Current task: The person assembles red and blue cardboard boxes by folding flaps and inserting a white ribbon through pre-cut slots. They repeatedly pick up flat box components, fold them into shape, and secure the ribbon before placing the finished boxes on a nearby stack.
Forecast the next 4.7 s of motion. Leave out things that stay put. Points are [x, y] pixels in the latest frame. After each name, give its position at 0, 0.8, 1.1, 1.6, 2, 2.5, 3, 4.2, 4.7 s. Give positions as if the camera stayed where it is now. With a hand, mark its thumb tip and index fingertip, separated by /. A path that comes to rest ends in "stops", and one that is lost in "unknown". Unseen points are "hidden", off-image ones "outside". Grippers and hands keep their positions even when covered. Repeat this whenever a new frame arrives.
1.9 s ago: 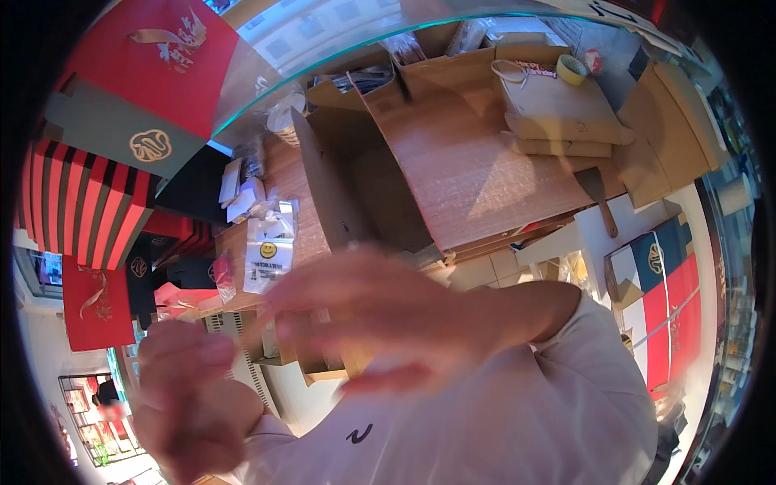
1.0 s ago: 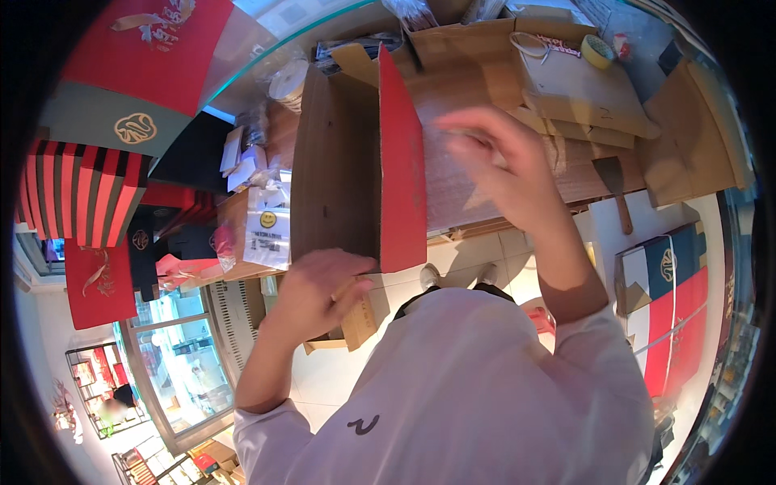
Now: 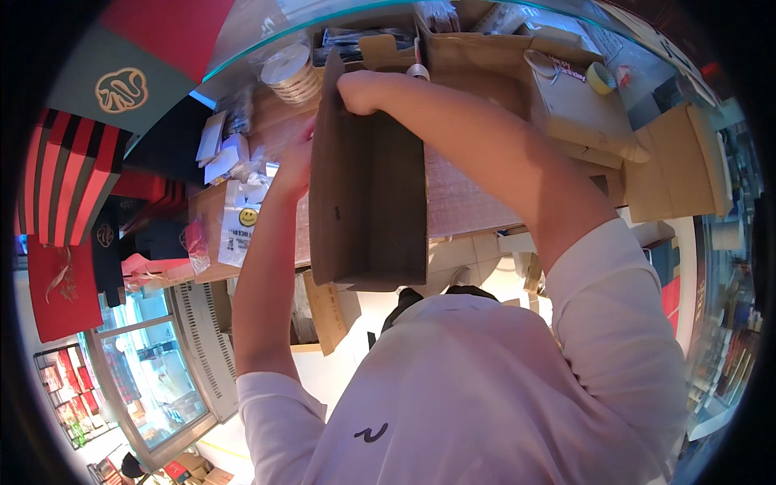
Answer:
red and blue cardboard gift box: [370, 182] [370, 186] [391, 184] [390, 177] [379, 184] [377, 185] [375, 184] [377, 181] [347, 183]
white ribbon handle: hidden hidden hidden [423, 219] [404, 219] [393, 220] [393, 219] [393, 223] [386, 220]
left hand: [328, 126]/[336, 115] [307, 125]/[305, 114] [280, 214]/[277, 182] [379, 271]/[375, 235] [374, 204]/[372, 197] [396, 234]/[392, 218] [396, 239]/[389, 216] [396, 238]/[394, 211] [377, 213]/[370, 204]
right hand: [346, 113]/[351, 107] [396, 70]/[385, 64] [579, 170]/[568, 160] [441, 220]/[433, 216] [406, 221]/[401, 218] [399, 223]/[397, 221] [398, 225]/[397, 222] [393, 223]/[393, 222] [394, 227]/[392, 234]

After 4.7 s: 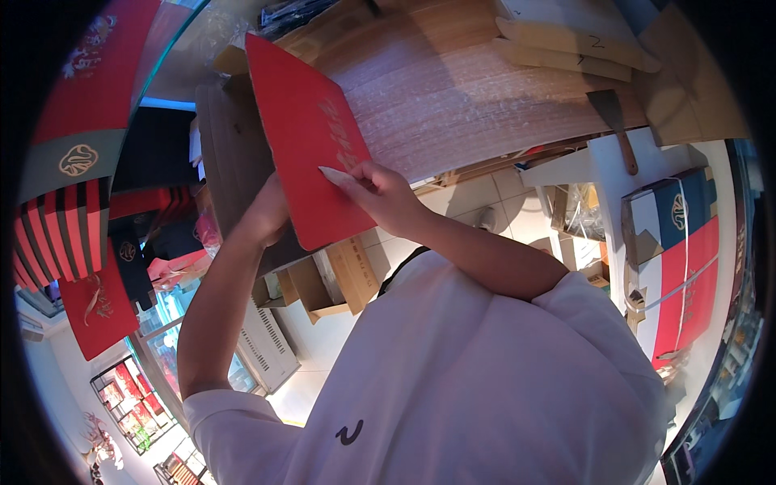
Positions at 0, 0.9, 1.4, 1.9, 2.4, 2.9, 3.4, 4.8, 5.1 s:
white ribbon handle: [336, 177] [363, 174] [374, 173] [371, 158] [389, 133] [376, 134] [365, 168] [352, 172] [359, 166]
left hand: [317, 175]/[320, 165] [270, 190]/[263, 159] [261, 204]/[259, 177] [263, 202]/[263, 177] [260, 207]/[264, 182] [263, 206]/[264, 181] [253, 130]/[267, 125] [294, 112]/[305, 101] [303, 110]/[314, 99]
right hand: [342, 184]/[348, 189] [421, 161]/[422, 164] [560, 113]/[547, 109] [374, 154]/[363, 168] [489, 78]/[474, 74] [476, 48]/[469, 47] [347, 81]/[340, 91] [313, 101]/[319, 107] [313, 101]/[323, 110]

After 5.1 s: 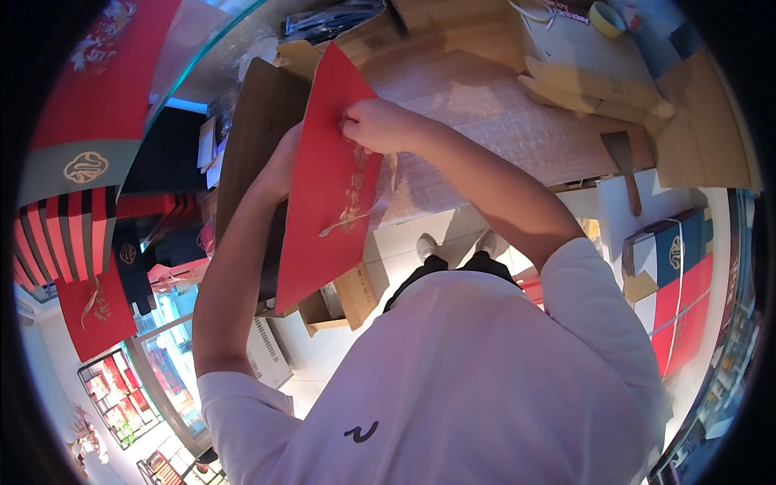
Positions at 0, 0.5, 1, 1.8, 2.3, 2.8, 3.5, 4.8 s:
red and blue cardboard gift box: [309, 182] [297, 179] [291, 196] [181, 370] outside hidden hidden hidden
white ribbon handle: [382, 198] [386, 200] [425, 155] [235, 294] [456, 473] hidden hidden hidden
left hand: [331, 137]/[341, 125] [320, 122]/[328, 129] [296, 149]/[295, 129] [247, 346]/[248, 252] [439, 467]/[430, 469] unknown
right hand: [340, 126]/[348, 136] [353, 127]/[354, 144] [481, 105]/[445, 88] [227, 360]/[195, 191] outside [561, 324]/[607, 294] [227, 69]/outside outside

